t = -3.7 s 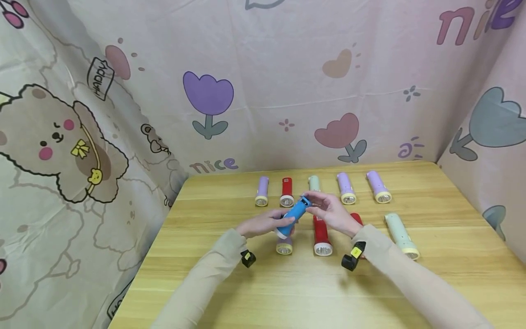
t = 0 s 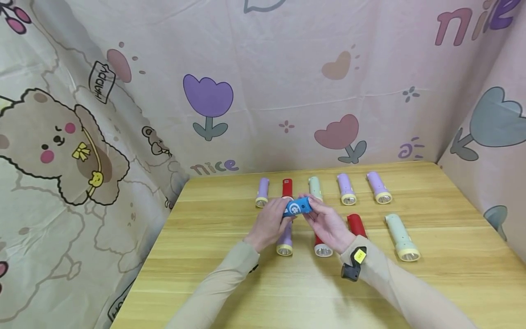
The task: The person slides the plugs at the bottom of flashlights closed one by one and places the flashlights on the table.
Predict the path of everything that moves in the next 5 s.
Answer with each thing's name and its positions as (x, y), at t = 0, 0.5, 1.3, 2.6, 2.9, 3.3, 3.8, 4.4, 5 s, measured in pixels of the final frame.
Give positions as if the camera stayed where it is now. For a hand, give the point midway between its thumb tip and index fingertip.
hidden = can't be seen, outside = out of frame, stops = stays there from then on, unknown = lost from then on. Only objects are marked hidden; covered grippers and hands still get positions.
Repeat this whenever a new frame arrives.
blue flashlight: (294, 208) (294, 210) (293, 211) (256, 227) stops
left hand: (290, 208) (292, 212) (290, 213) (255, 230) stops
right hand: (303, 198) (302, 197) (299, 199) (274, 241) (271, 246) (273, 247) stops

